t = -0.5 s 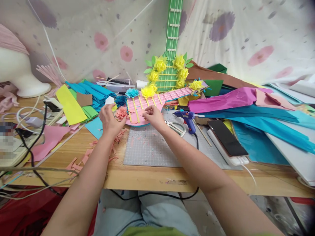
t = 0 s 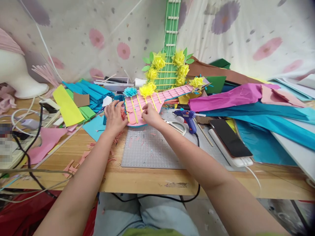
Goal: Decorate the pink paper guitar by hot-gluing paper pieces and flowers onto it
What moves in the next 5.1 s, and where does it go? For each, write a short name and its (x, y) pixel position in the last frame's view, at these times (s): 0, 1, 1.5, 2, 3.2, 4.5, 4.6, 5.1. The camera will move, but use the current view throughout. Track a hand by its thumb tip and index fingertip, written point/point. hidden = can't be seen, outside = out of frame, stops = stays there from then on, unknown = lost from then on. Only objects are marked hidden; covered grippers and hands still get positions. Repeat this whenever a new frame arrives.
left hand: (126, 117)/(124, 103) (122, 115)/(120, 109) (121, 116)/(117, 109) (121, 116)/(117, 109) (117, 116)/(115, 109) (133, 123)/(133, 123) (133, 123)/(133, 123) (132, 122)/(131, 122)
right hand: (144, 115)/(142, 109) (127, 118)/(126, 114) (126, 117)/(121, 113) (124, 112)/(128, 105) (124, 115)/(124, 113) (186, 127)/(199, 132) (186, 127)/(198, 131) (186, 119)/(196, 123)

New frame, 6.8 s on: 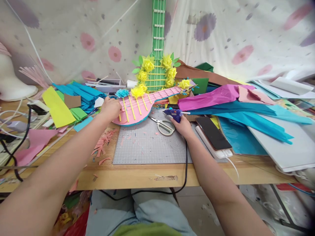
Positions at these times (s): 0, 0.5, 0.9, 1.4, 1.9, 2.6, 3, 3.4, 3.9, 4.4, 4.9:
blue hot glue gun: (174, 114) (174, 115) (174, 114) (175, 114) (175, 115) (162, 114) (160, 115) (157, 117) (164, 120) (161, 123) (161, 123)
small pink paper piece: hidden hidden hidden hidden (120, 120) (138, 126) (148, 129) (149, 128) (140, 126) stops
left hand: (119, 110)/(119, 112) (118, 107)/(117, 109) (121, 109)/(119, 111) (126, 116)/(126, 118) (124, 119)/(124, 119) (140, 128)/(138, 127) (144, 132)/(146, 128) (149, 129)/(145, 128) (142, 125)/(139, 126) stops
right hand: (171, 119)/(175, 116) (171, 119)/(175, 117) (171, 119)/(175, 116) (171, 119)/(175, 116) (171, 119)/(175, 118) (155, 122)/(157, 121) (149, 127)/(156, 121) (149, 127)/(152, 124) (160, 124)/(162, 130) (157, 128)/(159, 129) (158, 127)/(159, 129)

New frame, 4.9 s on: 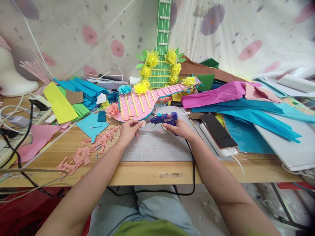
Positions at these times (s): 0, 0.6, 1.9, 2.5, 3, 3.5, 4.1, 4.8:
blue hot glue gun: (165, 119) (169, 116) (181, 114) stops
small pink paper piece: (143, 123) (144, 123) (137, 121) (129, 115) (134, 115) (132, 116) (127, 116) (123, 114)
left hand: (145, 122)/(142, 123) (146, 123)/(143, 124) (138, 125)/(139, 125) (129, 114)/(128, 111) (130, 115)/(130, 114) (132, 118)/(131, 119) (120, 116)/(120, 113) (115, 118)/(110, 102)
right hand: (162, 124)/(163, 126) (165, 121)/(168, 124) (140, 124)/(136, 114) (143, 115)/(146, 109) (136, 113)/(141, 110) (132, 117)/(133, 112) (131, 116)/(130, 117) (125, 115)/(126, 109)

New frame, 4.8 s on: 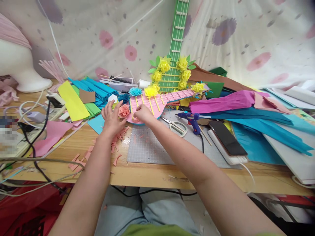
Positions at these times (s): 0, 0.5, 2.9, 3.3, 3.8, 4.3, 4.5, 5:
left hand: (125, 118)/(123, 102) (123, 114)/(121, 103) (118, 115)/(116, 105) (119, 111)/(119, 107) (125, 120)/(121, 111) (124, 116)/(123, 115) (124, 115)/(123, 116) (125, 116)/(122, 113)
right hand: (135, 116)/(136, 110) (132, 117)/(134, 113) (137, 109)/(138, 108) (160, 115)/(160, 115) (147, 119)/(145, 120) (132, 117)/(131, 117) (130, 119)/(130, 119) (128, 116)/(129, 116)

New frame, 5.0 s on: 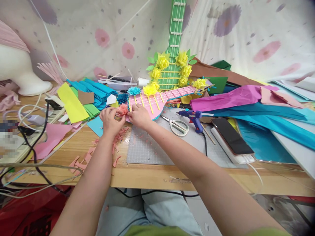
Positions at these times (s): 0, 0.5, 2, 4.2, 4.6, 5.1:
blue hot glue gun: (193, 117) (193, 117) (193, 117) (191, 115) (198, 109) (170, 124)
small pink paper piece: hidden hidden hidden hidden (139, 115) (148, 123)
left hand: (124, 116)/(121, 113) (125, 115)/(121, 108) (136, 118)/(134, 119) (137, 115)/(135, 111) (141, 114)/(141, 114) (150, 122)/(146, 123)
right hand: (127, 116)/(129, 116) (128, 114)/(129, 114) (163, 118)/(169, 125) (185, 118)/(188, 118) (188, 112)/(188, 114) (166, 129)/(165, 127)

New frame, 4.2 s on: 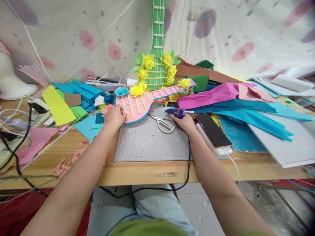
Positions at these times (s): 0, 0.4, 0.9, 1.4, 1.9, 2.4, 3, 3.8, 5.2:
blue hot glue gun: (177, 113) (181, 107) (156, 122) (156, 122) (156, 121) (157, 120) (156, 121) (176, 112) (174, 115)
small pink paper piece: hidden (126, 115) (136, 123) (136, 123) (136, 123) (137, 123) (136, 124) (131, 120) (142, 127)
left hand: (125, 115)/(123, 112) (128, 114)/(128, 114) (137, 122)/(134, 123) (137, 122)/(135, 123) (137, 122)/(135, 123) (138, 123)/(136, 124) (137, 122)/(135, 123) (133, 119)/(132, 118) (142, 128)/(135, 113)
right hand: (171, 116)/(176, 116) (173, 110)/(174, 113) (152, 128)/(153, 126) (151, 128)/(152, 125) (151, 127)/(152, 124) (152, 126)/(152, 123) (151, 127)/(152, 124) (170, 115)/(173, 115) (145, 127)/(146, 120)

